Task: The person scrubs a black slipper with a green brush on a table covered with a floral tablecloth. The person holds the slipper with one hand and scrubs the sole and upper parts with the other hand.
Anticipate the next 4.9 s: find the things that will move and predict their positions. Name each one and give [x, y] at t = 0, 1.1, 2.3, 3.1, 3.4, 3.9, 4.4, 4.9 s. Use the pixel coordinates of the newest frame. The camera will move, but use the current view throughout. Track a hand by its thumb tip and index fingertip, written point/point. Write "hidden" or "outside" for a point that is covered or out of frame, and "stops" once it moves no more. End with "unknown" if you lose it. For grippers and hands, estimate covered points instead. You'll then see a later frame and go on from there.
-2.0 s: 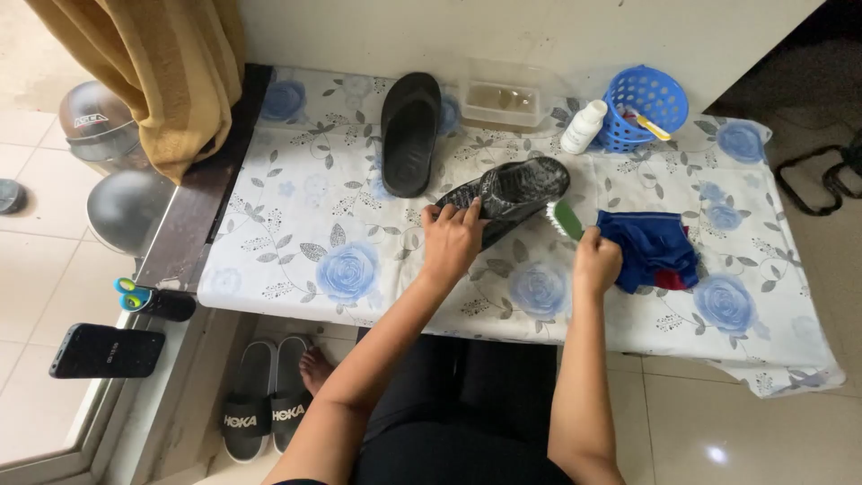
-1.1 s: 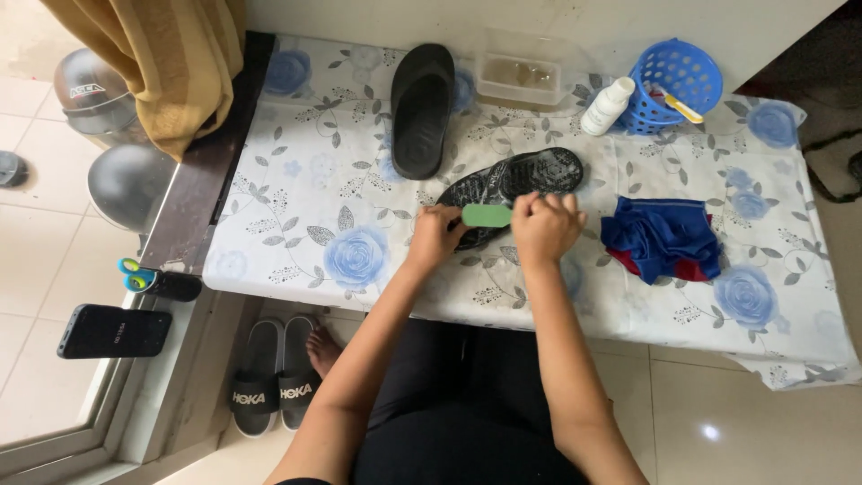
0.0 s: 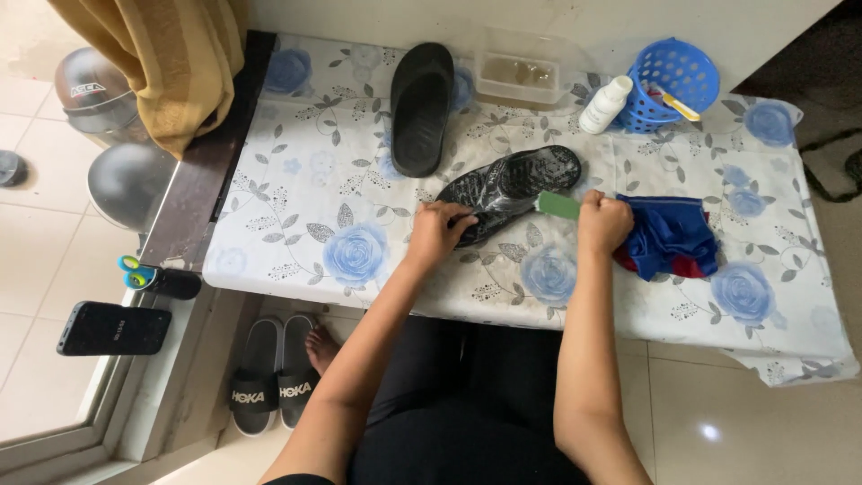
green scrub brush: [566, 207] [535, 205] [544, 204] [551, 200] [570, 202] [571, 199] [559, 193] [538, 203]
right hand: [600, 194]/[596, 209] [567, 177]/[560, 200] [573, 177]/[572, 201] [582, 175]/[578, 197] [603, 182]/[599, 201] [606, 178]/[600, 198] [592, 170]/[585, 192] [555, 181]/[551, 202]

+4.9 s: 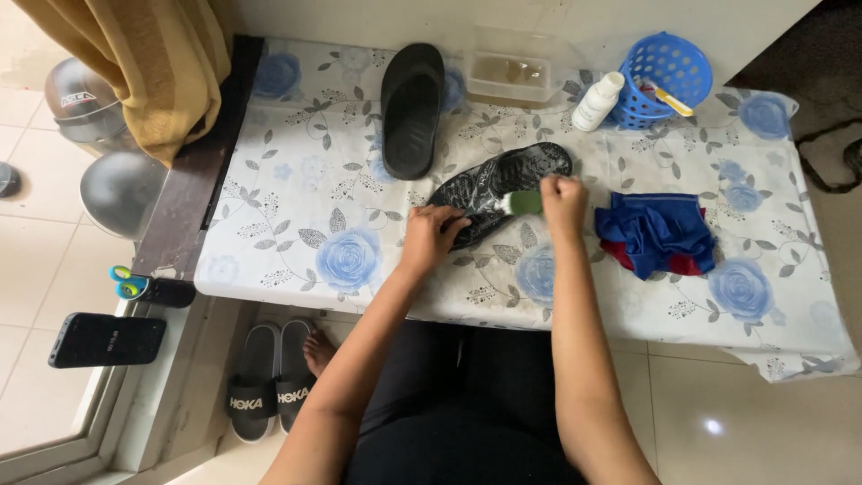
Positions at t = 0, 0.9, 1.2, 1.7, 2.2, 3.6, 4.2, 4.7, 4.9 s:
green scrub brush: [531, 202] [514, 212] [563, 197] [548, 196] [544, 202] [482, 209] [501, 161] [507, 151] [479, 190]
right hand: [547, 179]/[544, 200] [542, 175]/[538, 202] [597, 182]/[588, 198] [582, 176]/[576, 194] [574, 166]/[570, 188] [480, 172]/[493, 178] [515, 123]/[525, 138] [515, 128]/[528, 145] [481, 161]/[495, 173]

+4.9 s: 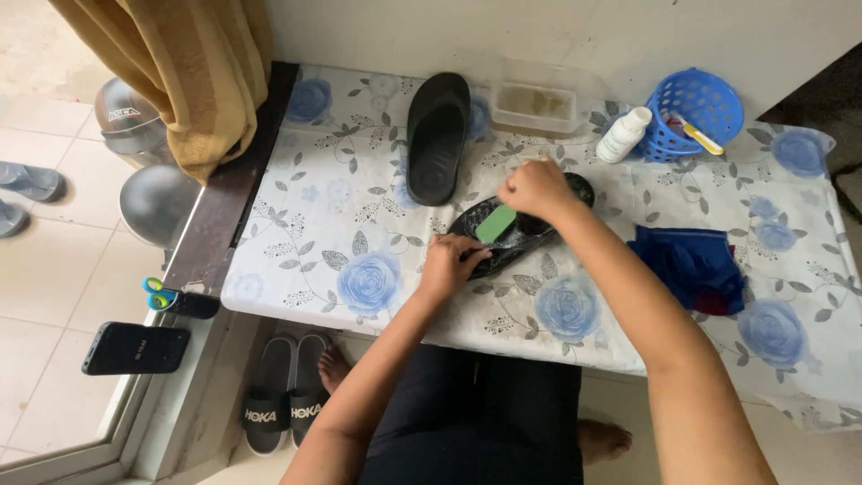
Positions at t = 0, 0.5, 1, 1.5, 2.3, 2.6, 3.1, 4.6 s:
green scrub brush: [500, 220] [517, 188] [551, 181] [558, 179] [514, 196] [483, 221] [501, 198] [540, 196]
right hand: [503, 191]/[516, 203] [528, 169]/[540, 181] [566, 170]/[571, 185] [580, 156]/[589, 172] [531, 169]/[543, 181] [493, 194]/[504, 195] [515, 172]/[528, 180] [565, 180]/[572, 201]

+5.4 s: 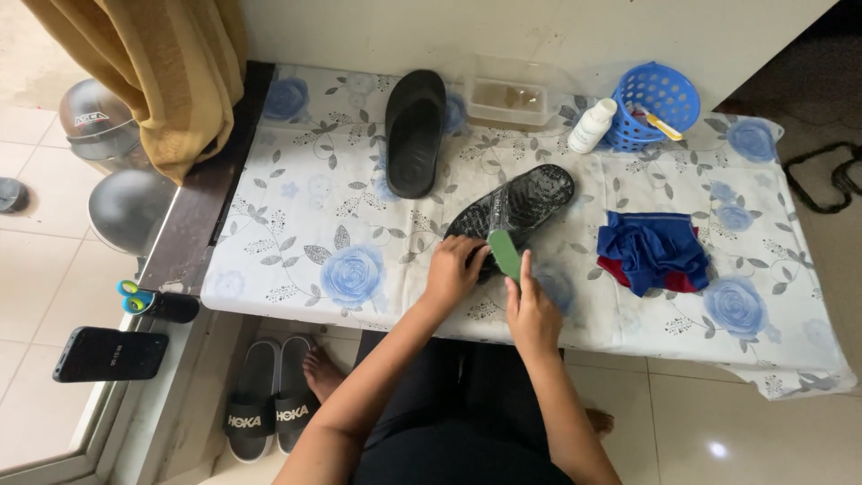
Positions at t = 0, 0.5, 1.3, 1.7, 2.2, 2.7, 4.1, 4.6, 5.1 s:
green scrub brush: [508, 259] [541, 242] [545, 225] [552, 223] [531, 238] [528, 237] [538, 228] [527, 229] [544, 220]
right hand: [511, 282]/[525, 254] [538, 274]/[542, 249] [539, 258]/[546, 231] [552, 247]/[552, 229] [533, 264]/[530, 247] [532, 267]/[530, 245] [533, 262]/[536, 235] [525, 264]/[528, 238] [538, 252]/[537, 227]

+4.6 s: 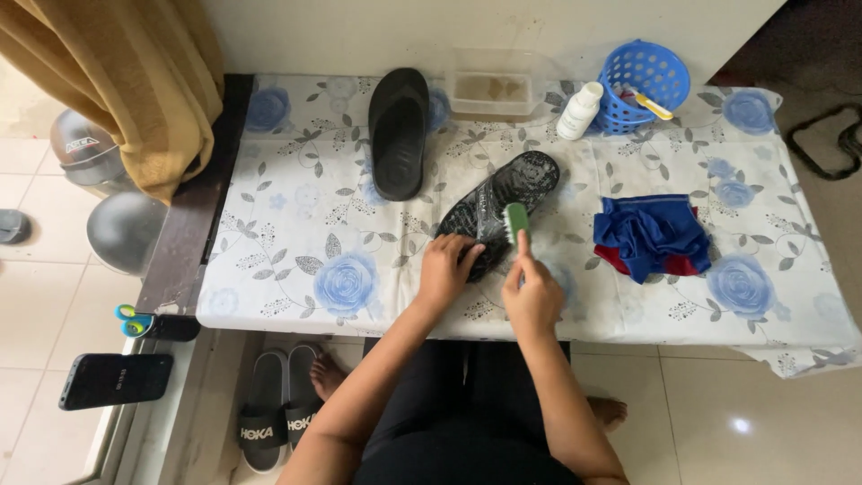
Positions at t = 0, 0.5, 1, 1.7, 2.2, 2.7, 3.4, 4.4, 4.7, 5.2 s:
green scrub brush: [517, 225] [535, 215] [534, 215] [550, 197] [550, 195] [493, 216] [504, 165] [478, 236] [473, 196] [477, 202]
soapy black slipper: [498, 206] [497, 207] [496, 209] [496, 210] [494, 212] [493, 210] [483, 217] [494, 214] [504, 202] [503, 209]
right hand: [518, 261]/[519, 234] [531, 247]/[527, 222] [537, 247]/[532, 222] [552, 223]/[551, 203] [553, 220]/[551, 195] [491, 249]/[496, 217] [495, 188]/[507, 172] [496, 263]/[477, 244] [476, 215]/[477, 219] [462, 228]/[460, 234]

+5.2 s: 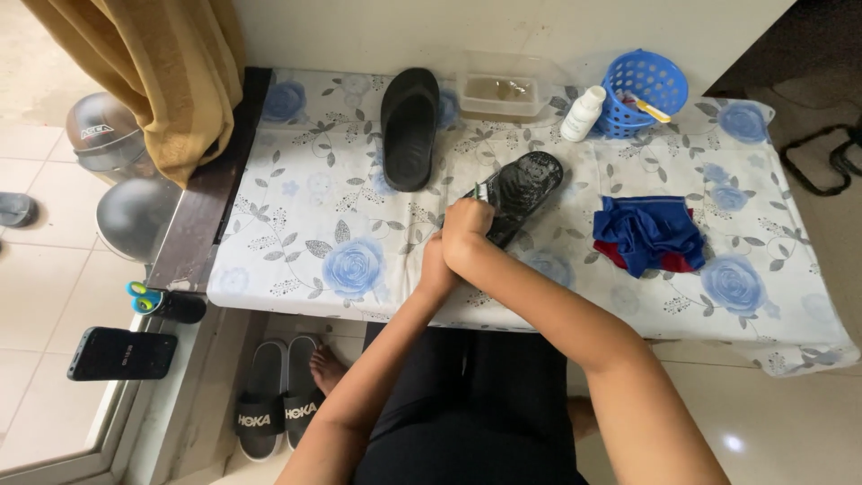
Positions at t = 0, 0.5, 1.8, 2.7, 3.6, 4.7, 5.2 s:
green scrub brush: [480, 194] [511, 228] [572, 237] [580, 235] [551, 251] [573, 258] [552, 277]
soapy black slipper: [505, 199] [497, 205] [497, 209] [509, 214] [509, 218] [507, 226] [509, 226]
left hand: [477, 244]/[472, 245] [480, 243]/[474, 240] [461, 229]/[462, 228] [463, 204]/[463, 196] stops
right hand: [465, 218]/[463, 225] [509, 269]/[517, 231] [582, 254]/[588, 239] [612, 235]/[612, 248] [582, 251]/[580, 264] [610, 265]/[607, 276] [585, 279]/[585, 292]

